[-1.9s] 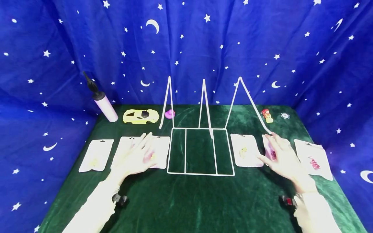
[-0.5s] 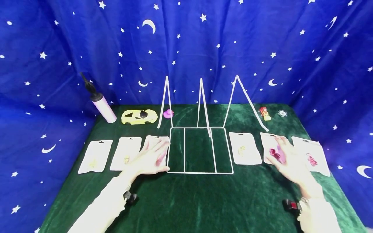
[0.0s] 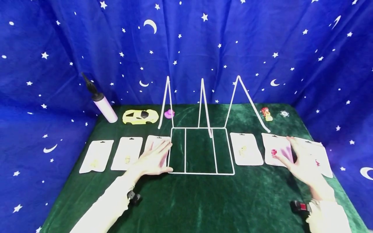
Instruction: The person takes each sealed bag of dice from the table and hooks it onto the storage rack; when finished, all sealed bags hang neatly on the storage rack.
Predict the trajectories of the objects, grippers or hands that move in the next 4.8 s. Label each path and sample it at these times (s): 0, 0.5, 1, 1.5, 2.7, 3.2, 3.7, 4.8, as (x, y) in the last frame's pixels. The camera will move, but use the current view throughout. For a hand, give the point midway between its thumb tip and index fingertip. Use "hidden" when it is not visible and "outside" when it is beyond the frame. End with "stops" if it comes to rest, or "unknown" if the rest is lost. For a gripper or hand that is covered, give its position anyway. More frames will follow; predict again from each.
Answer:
white sealed bag of red dice: (315, 159) (315, 159) (315, 159) (309, 154) (309, 153) (312, 152) (314, 151) (295, 143)
right hand: (288, 147) (298, 146) (311, 147) (320, 153) (326, 152) (328, 154) (334, 152) (316, 142)

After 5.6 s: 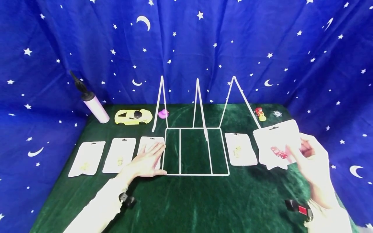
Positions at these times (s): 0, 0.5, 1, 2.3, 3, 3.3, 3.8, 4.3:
white sealed bag of red dice: (277, 143) (274, 148) (270, 152) (269, 151) (261, 145) (257, 142) (254, 135) (249, 128)
right hand: (297, 141) (293, 146) (288, 150) (287, 149) (278, 144) (275, 140) (269, 134) (264, 127)

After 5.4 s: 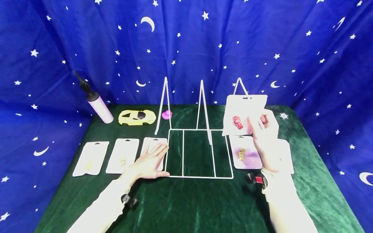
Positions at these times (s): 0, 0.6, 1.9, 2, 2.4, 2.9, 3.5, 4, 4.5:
white sealed bag of red dice: (244, 115) (242, 109) (241, 103) stops
right hand: (258, 115) (256, 110) (253, 114) (254, 115) (261, 122) (273, 129) (282, 135) (285, 140) (289, 143)

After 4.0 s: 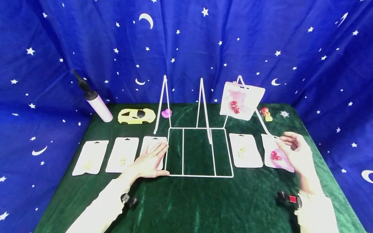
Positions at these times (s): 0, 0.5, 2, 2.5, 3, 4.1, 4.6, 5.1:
right hand: (286, 138) (290, 141) (295, 150) (294, 151) (292, 152) (295, 151) (298, 151) (302, 149)

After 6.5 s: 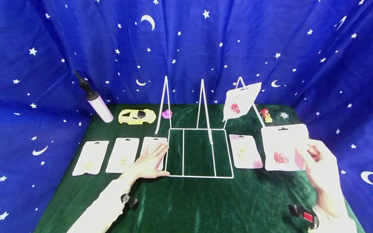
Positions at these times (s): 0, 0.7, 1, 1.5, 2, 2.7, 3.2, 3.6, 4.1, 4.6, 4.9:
white sealed bag of red dice: (285, 148) (283, 154) (282, 157) (279, 158) (277, 154) (270, 148) (266, 138) (262, 132) (256, 126) (251, 120) (249, 117)
right hand: (306, 147) (306, 152) (305, 156) (302, 156) (300, 152) (292, 146) (286, 137) (282, 131) (274, 125) (269, 118) (266, 114)

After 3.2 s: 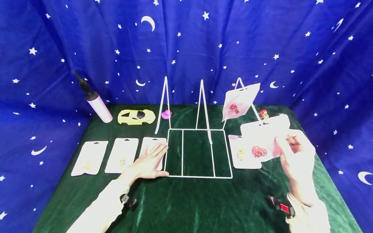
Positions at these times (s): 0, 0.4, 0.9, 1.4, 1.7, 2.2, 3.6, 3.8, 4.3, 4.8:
white sealed bag of red dice: (265, 138) (261, 133) (255, 126) (250, 121) (248, 118) (245, 114) (244, 111) stops
right hand: (285, 137) (280, 131) (273, 125) (267, 118) (265, 115) (263, 111) (261, 123) (261, 129) (260, 139) (261, 142)

